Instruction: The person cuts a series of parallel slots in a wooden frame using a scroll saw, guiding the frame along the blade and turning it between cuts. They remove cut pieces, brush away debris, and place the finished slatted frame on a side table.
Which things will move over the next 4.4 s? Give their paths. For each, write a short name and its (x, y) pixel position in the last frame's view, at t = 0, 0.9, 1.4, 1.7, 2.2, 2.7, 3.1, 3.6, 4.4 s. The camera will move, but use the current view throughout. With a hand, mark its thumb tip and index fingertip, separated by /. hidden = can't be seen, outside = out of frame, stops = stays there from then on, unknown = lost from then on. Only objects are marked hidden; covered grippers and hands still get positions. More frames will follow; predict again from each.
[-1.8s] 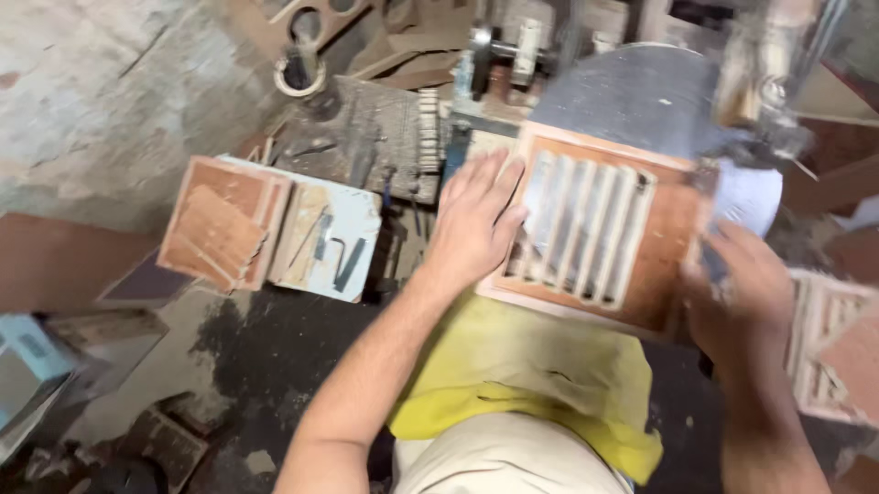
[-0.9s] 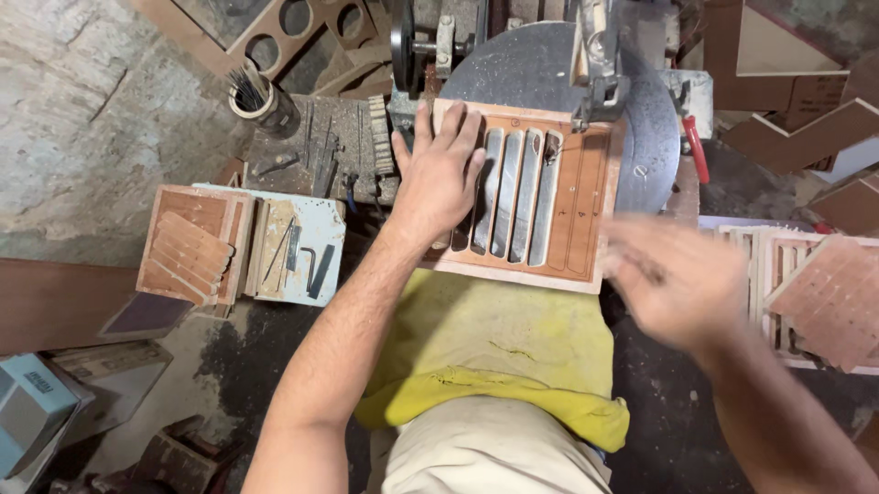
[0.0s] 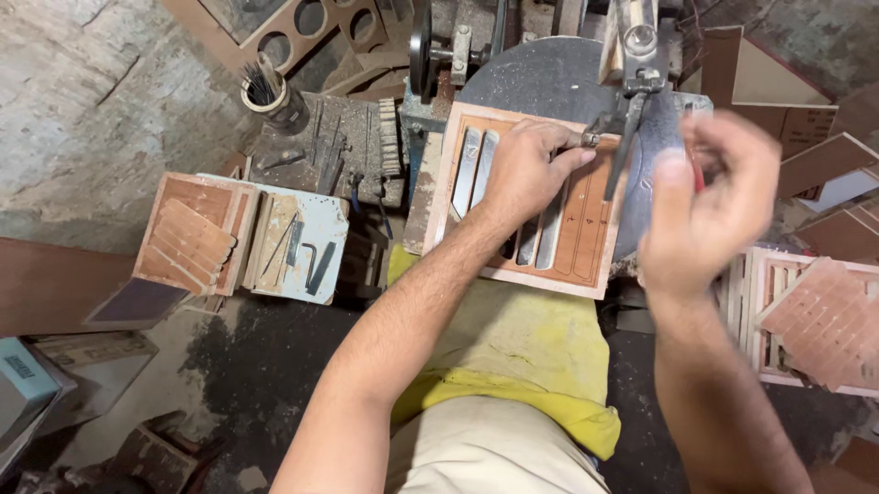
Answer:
slotted wooden frame: (525, 200) (540, 188) (545, 186) (571, 172) (570, 129) (569, 134) (573, 136) (557, 149) (544, 166)
scroll saw upper arm with blade clamp: (637, 48) (656, 31) (692, 7) (692, 7) (692, 7) (692, 7) (692, 7) (692, 7) (710, 7)
left hand: (591, 155)/(569, 154) (537, 165)/(524, 119) (459, 216)/(469, 219) (461, 203)/(474, 209) (453, 169)/(469, 176) (451, 176)/(466, 182) (457, 176)/(470, 182) (456, 187)/(470, 192) (636, 155)/(630, 97)
right hand: (662, 148)/(695, 118) (718, 93)/(691, 76) (796, 104)/(762, 75) (661, 166)/(670, 140) (654, 142)/(612, 120) (652, 150)/(619, 121) (658, 152)/(621, 123) (639, 160)/(632, 142) outside

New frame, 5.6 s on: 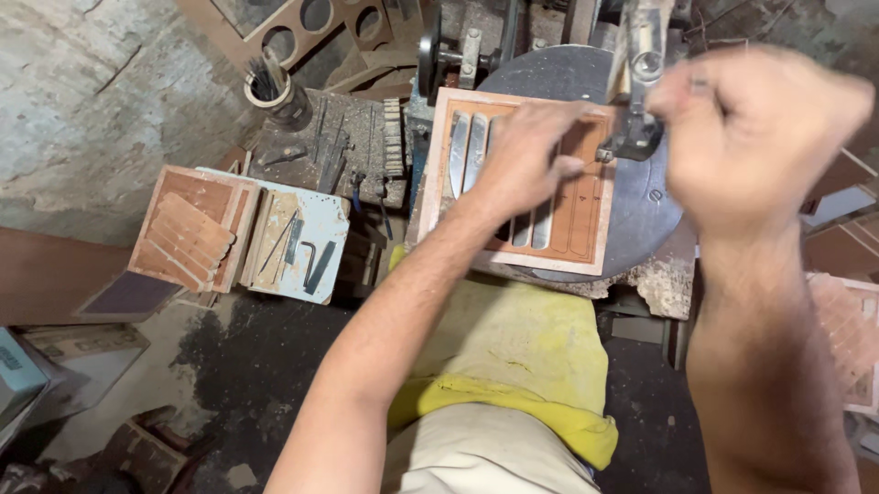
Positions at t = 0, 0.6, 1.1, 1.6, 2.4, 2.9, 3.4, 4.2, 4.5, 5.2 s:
slotted wooden frame: (516, 181) (514, 173) (509, 171) (513, 153) (513, 164) (517, 170) (517, 165) (520, 158) stops
scroll saw upper arm with blade clamp: (640, 71) (628, 107) stops
left hand: (588, 169)/(593, 115) (542, 153)/(562, 114) (549, 160)/(564, 118) (554, 156)/(577, 125) (561, 161)/(573, 119) (560, 162)/(567, 118) (564, 159)/(570, 114) (567, 150)/(573, 107) (569, 149)/(576, 105) (578, 149)/(583, 107)
right hand: (669, 92)/(691, 92) (729, 125)/(732, 117) (673, 189)/(683, 176) (520, 269)/(574, 225) (554, 276)/(594, 218) (567, 274)/(602, 212) (571, 270)/(606, 208) (576, 261)/(609, 200) (578, 259)/(612, 200) (583, 260)/(617, 199)

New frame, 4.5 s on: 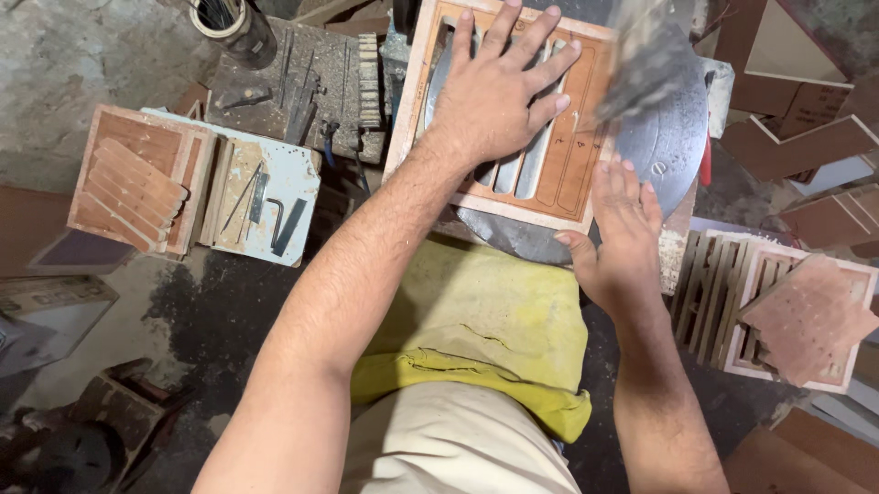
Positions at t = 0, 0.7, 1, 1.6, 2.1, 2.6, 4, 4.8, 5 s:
left hand: (560, 103)/(572, 48) (570, 104)/(580, 51) (570, 101)/(581, 49) (574, 98)/(585, 45) (574, 95)/(584, 41) (576, 93)/(586, 37) (574, 89)/(584, 36) (567, 93)/(573, 43) (564, 90)/(566, 43)
right hand: (560, 232)/(603, 167) (565, 233)/(609, 166) (568, 232)/(611, 164) (568, 230)/(612, 160) (570, 228)/(611, 162) (572, 226)/(605, 167) (572, 221)/(595, 173) (563, 226)/(580, 184) (564, 221)/(588, 188)

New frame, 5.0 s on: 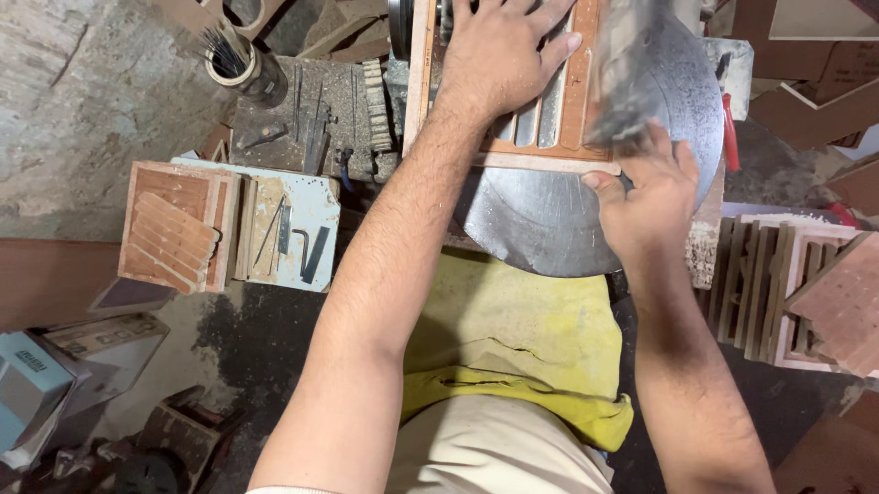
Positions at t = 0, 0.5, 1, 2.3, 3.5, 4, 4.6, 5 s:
slotted wooden frame: (514, 58) (505, 59) (488, 94) (508, 180) (518, 175) (532, 181) (566, 187) (601, 191)
left hand: (573, 39)/outside (550, 32)/outside (565, 62)/(572, 1) (547, 131)/(546, 59) (528, 107)/(536, 50) (521, 117)/(520, 58) (523, 140)/(498, 82) (532, 156)/(495, 106)
right hand: (591, 176)/(611, 136) (543, 173)/(626, 127) (549, 169)/(611, 114) (607, 133)/(604, 91) (611, 120)/(608, 94) (614, 114)/(602, 90) (608, 94)/(607, 39) (609, 93)/(600, 30)

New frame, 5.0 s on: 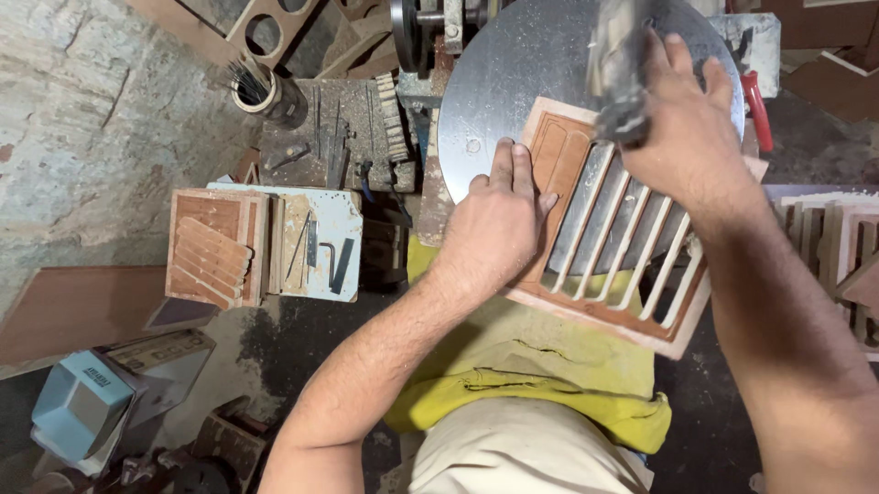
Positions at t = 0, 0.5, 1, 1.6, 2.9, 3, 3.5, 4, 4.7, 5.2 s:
slotted wooden frame: (621, 224) (633, 215) (640, 213) (651, 209) (665, 201) stops
left hand: (549, 196)/(511, 148) (568, 192)/(550, 126) (570, 181)/(550, 115) (575, 172)/(560, 102) (589, 164)/(577, 98) (591, 164)/(577, 98) (593, 170)/(576, 104) stops
right hand: (624, 126)/(611, 66) (614, 119)/(603, 47) (610, 112)/(607, 64) (750, 179)/(794, 120) (777, 220)/(779, 171) (777, 218)/(780, 168) (781, 213)/(782, 164) (785, 226)/(795, 176) (777, 217)/(786, 168) (774, 217)/(775, 168)

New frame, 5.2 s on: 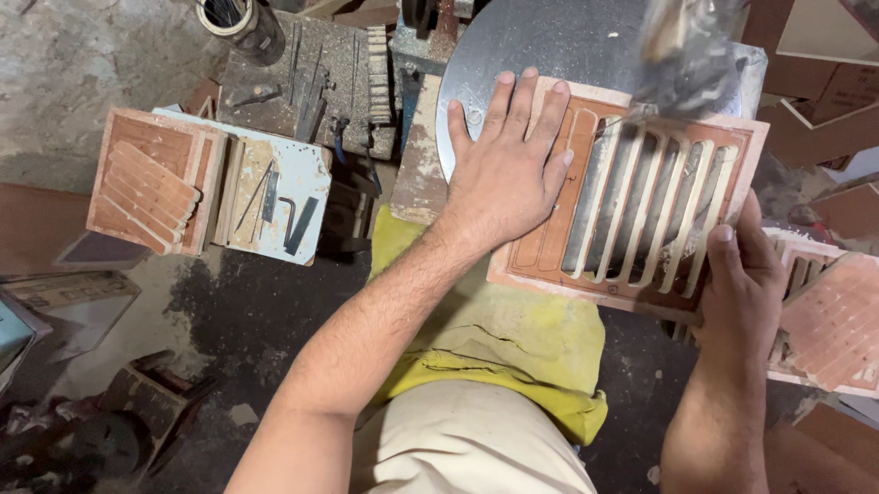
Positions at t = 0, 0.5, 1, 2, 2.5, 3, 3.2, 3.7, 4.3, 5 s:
slotted wooden frame: (626, 198) (624, 195) (624, 191) (628, 189) (628, 187) (631, 182) (631, 182) (639, 174) (640, 169) (645, 158)
right hand: (721, 226)/(729, 181) (719, 221)/(723, 178) (719, 221)/(723, 177) (723, 222)/(730, 180) (725, 219)/(731, 177) (728, 217)/(730, 171) (727, 215)/(730, 168) (734, 211)/(740, 166) (736, 206)/(742, 161) (741, 195)/(746, 156)

